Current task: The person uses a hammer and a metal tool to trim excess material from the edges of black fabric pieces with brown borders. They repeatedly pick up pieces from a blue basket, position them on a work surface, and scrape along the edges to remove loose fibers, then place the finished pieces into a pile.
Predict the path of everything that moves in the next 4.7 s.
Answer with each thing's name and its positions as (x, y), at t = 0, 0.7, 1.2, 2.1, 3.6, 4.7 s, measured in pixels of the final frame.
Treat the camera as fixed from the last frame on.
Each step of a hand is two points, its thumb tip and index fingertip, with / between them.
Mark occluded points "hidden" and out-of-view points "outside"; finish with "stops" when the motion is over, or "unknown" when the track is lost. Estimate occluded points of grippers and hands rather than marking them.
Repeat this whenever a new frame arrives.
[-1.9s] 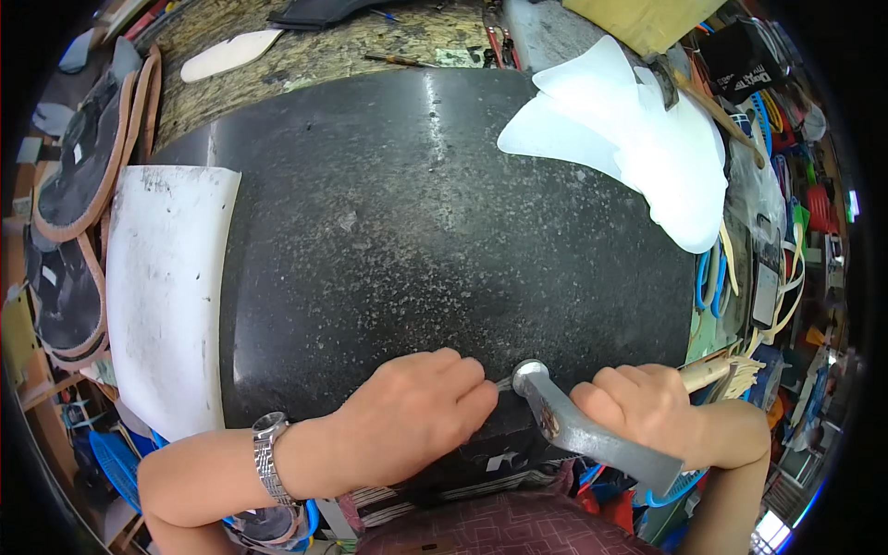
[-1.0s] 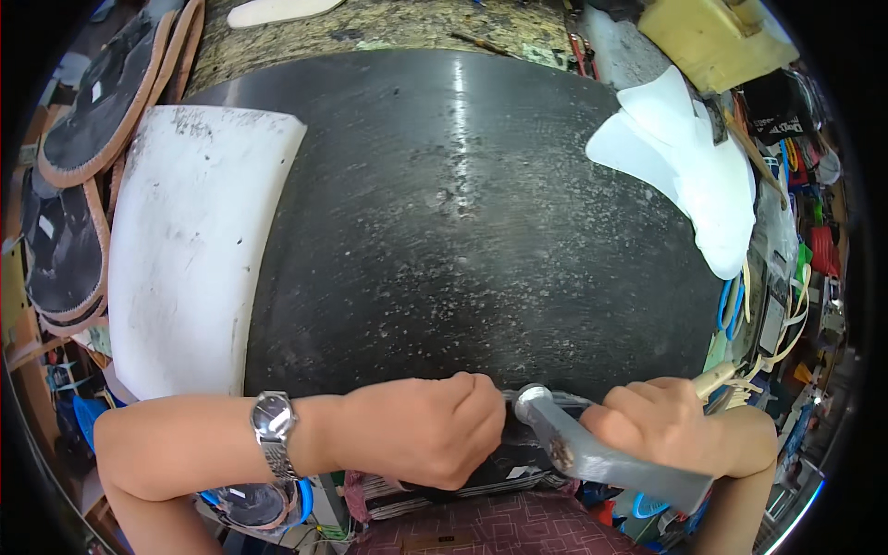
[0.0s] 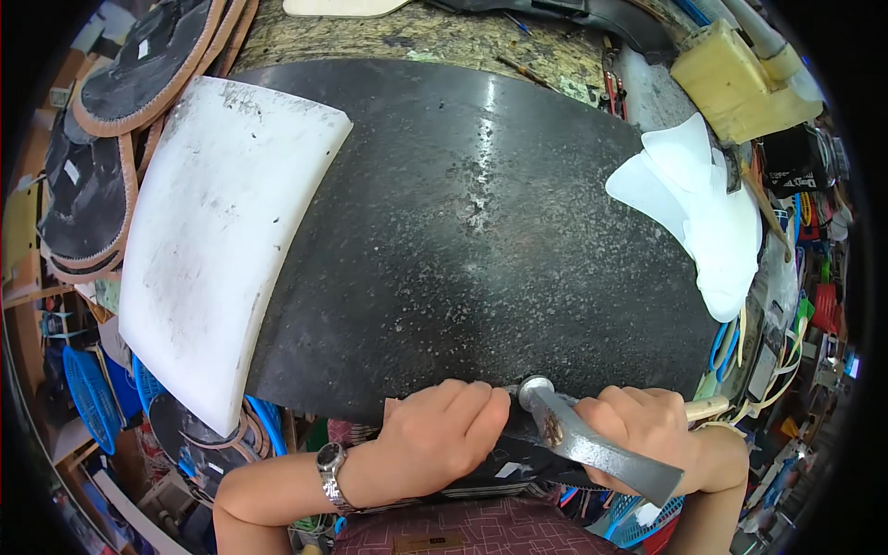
metal hammer with wooden handle: (597, 441) (587, 446) (587, 443) (592, 438) (653, 280) (186, 18)
black shoe upper with brown border: (511, 462) (531, 471) (523, 456) (478, 458) (493, 102) (493, 102)
black shoe upper with brown border: (142, 62) (142, 62) (142, 62) (142, 62) (204, 57) (184, 117)
left hand: (483, 419)/(499, 395) (495, 429)/(500, 398) (488, 414)/(493, 386) (505, 414)/(502, 401) (172, 13)/(158, 15) (163, 94)/(173, 60)
right hand: (586, 444)/(584, 410) (590, 440)/(585, 409) (586, 439)/(585, 412) (589, 439)/(585, 408) (635, 279)/(653, 247) (180, 30)/(185, 11)

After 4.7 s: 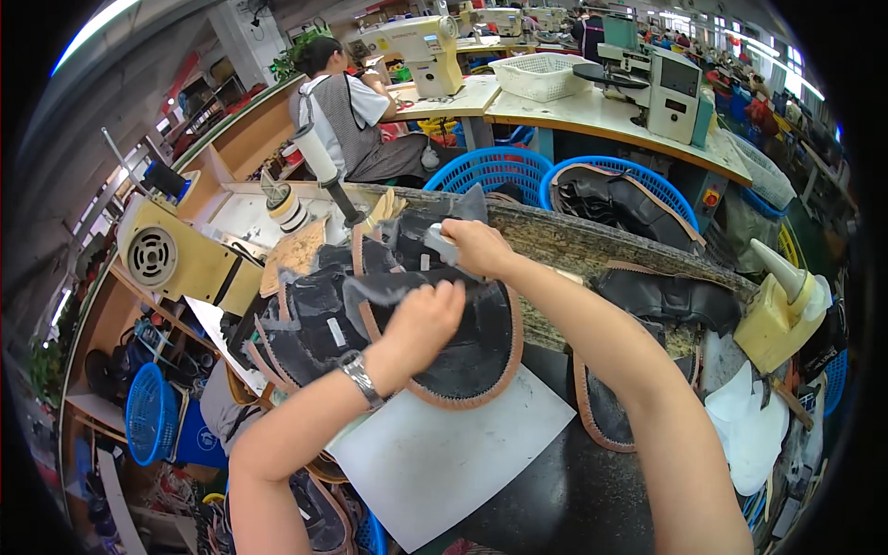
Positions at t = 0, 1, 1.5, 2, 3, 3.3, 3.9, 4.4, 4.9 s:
metal hammer with wooden handle: (447, 246) (600, 473) outside outside outside outside outside outside outside
black shoe upper with brown border: (451, 340) (706, 551) outside outside outside outside outside outside outside
left hand: (442, 316)/(456, 296) outside/(626, 551) outside (587, 537)/(597, 526) outside/(588, 550) outside/(590, 548) (621, 544)/(630, 538) outside/(614, 549) outside/(604, 552)
right hand: (442, 254)/(445, 237) (699, 483)/(699, 475) outside outside/(647, 554) outside/(634, 539) outside/(638, 541) outside outside/(664, 550) outside/(655, 553)

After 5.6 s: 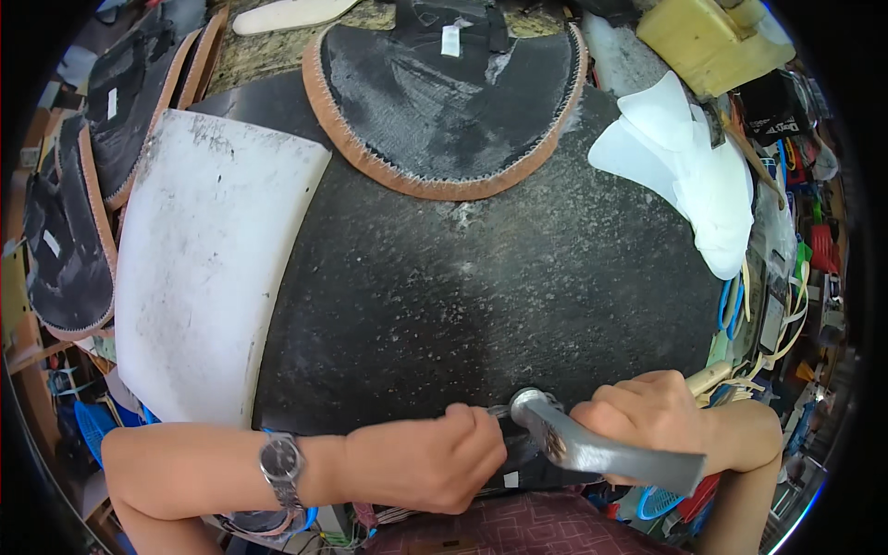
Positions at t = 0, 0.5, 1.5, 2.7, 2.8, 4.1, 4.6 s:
metal hammer with wooden handle: (597, 448) (572, 463) (596, 452) (590, 452) (589, 453) (580, 450) (588, 442)
black shoe upper with brown border: (524, 461) (499, 461) (523, 459) (526, 466) (524, 467) (526, 462) (528, 459)
left hand: (465, 449)/(463, 433) (432, 449)/(449, 426) (471, 435)/(479, 416) (478, 430)/(492, 403) (478, 431)/(492, 407) (484, 446)/(489, 418) (482, 439)/(483, 415)
right hand: (590, 443)/(591, 425) (569, 453)/(568, 437) (590, 446)/(584, 425) (586, 449)/(576, 420) (586, 450)/(576, 420) (574, 449)/(567, 416) (570, 446)/(572, 413)

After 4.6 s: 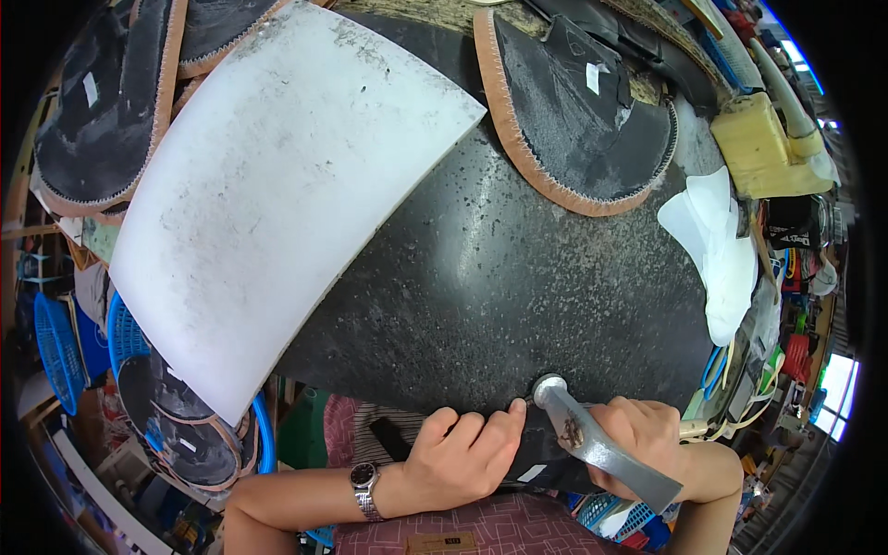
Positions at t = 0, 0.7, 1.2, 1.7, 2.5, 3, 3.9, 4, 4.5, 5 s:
metal hammer with wooden handle: (601, 447) (596, 448) (710, 394) (700, 157) outside (172, 45) (234, 10) (221, 19) outside (656, 427)
black shoe upper with brown border: (538, 458) (546, 460) (548, 451) (565, 84) stops
black shoe upper with brown border: (104, 108) (104, 108) (104, 108) (104, 108) (47, 170) (35, 331) (77, 297) (83, 310) outside (560, 441)
black shoe upper with brown border: (222, 22) (222, 22) (222, 22) (222, 22) outside (203, 51) (235, 0) (222, 8) outside outside
left hand: (504, 431)/(514, 408) (522, 457)/(526, 428) (538, 450)/(550, 429) unknown
right hand: (581, 450)/(594, 419) (592, 451)/(590, 418) (672, 410)/(707, 379) (668, 161)/(669, 146) (156, 4)/outside (84, 114)/(108, 98) (153, 155)/(157, 138) (136, 140)/(141, 121) (174, 83)/(172, 33) (636, 438)/(646, 419)

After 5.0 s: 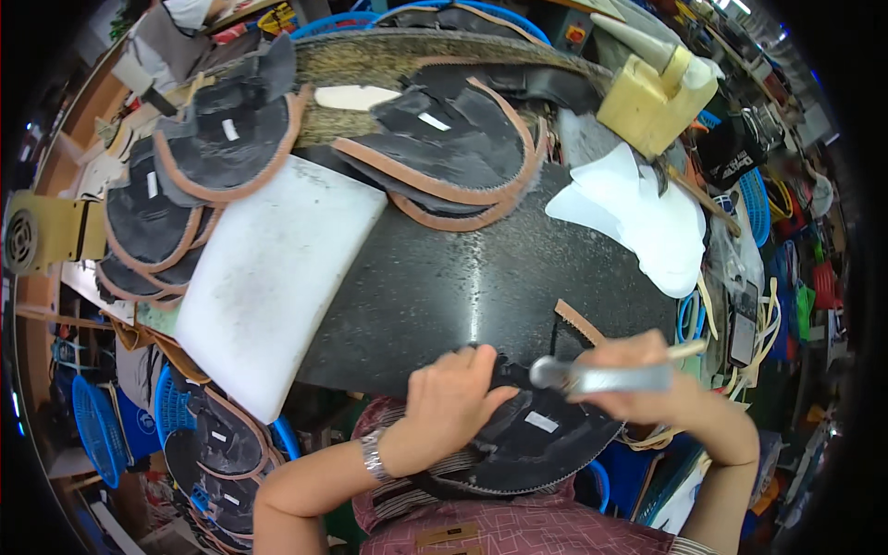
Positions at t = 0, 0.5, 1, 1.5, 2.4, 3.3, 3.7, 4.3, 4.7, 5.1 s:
metal hammer with wooden handle: (604, 377) (557, 394) (562, 378) (557, 393) (553, 390) (622, 388) (574, 413) (562, 409) (567, 408) (554, 423)
black shoe upper with brown border: (534, 423) (505, 400) (501, 383) (492, 379) (499, 385) (530, 416) (504, 415) (513, 409) (505, 395) (478, 395)
left hand: (511, 394)/(494, 356) (464, 390)/(478, 371) (470, 389)/(480, 371) (465, 389)/(480, 362) (481, 395)/(483, 380) (521, 391)/(535, 374) (487, 393)/(502, 375) (485, 401)/(492, 382) (465, 412)/(472, 394) (464, 398)/(456, 387)
right hand: (590, 394)/(587, 372) (552, 402)/(551, 376) (552, 396)/(546, 363) (552, 402)/(546, 371) (555, 393)/(544, 364) (576, 420)/(581, 404) (564, 427)/(567, 396) (565, 403)/(564, 381) (562, 411)/(558, 386) (551, 418)/(551, 398)

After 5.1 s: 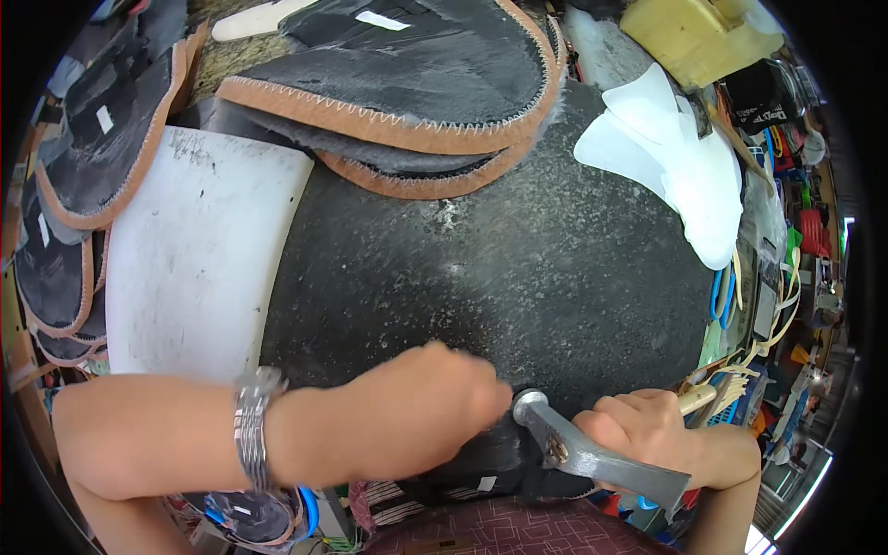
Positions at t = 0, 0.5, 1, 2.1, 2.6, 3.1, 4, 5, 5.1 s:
metal hammer with wooden handle: (590, 456) (567, 473) (545, 479) (540, 460) (537, 458) (539, 444) (671, 383) outside (121, 29)
black shoe upper with brown border: (502, 461) (500, 470) (483, 471) (504, 475) (497, 471) (516, 467) (520, 467) (334, 17) (334, 17)
black shoe upper with brown border: (111, 128) (111, 128) (111, 128) (111, 128) (111, 128) (111, 128) (111, 128) (94, 176) (113, 155)
left hand: (476, 436)/(464, 419) (452, 451)/(452, 437) (411, 446)/(428, 419) (439, 443)/(435, 419) (430, 442)/(424, 417) (444, 432)/(441, 422) (488, 463)/(477, 445) (65, 139)/(57, 109) (77, 125)/(71, 101)
right hand: (585, 447)/(587, 427) (570, 458)/(573, 444) (550, 465)/(550, 449) (548, 447)/(530, 422) (541, 462)/(526, 423) (542, 443)/(523, 414) (626, 412)/(649, 363) (157, 9)/outside (129, 36)/(122, 22)

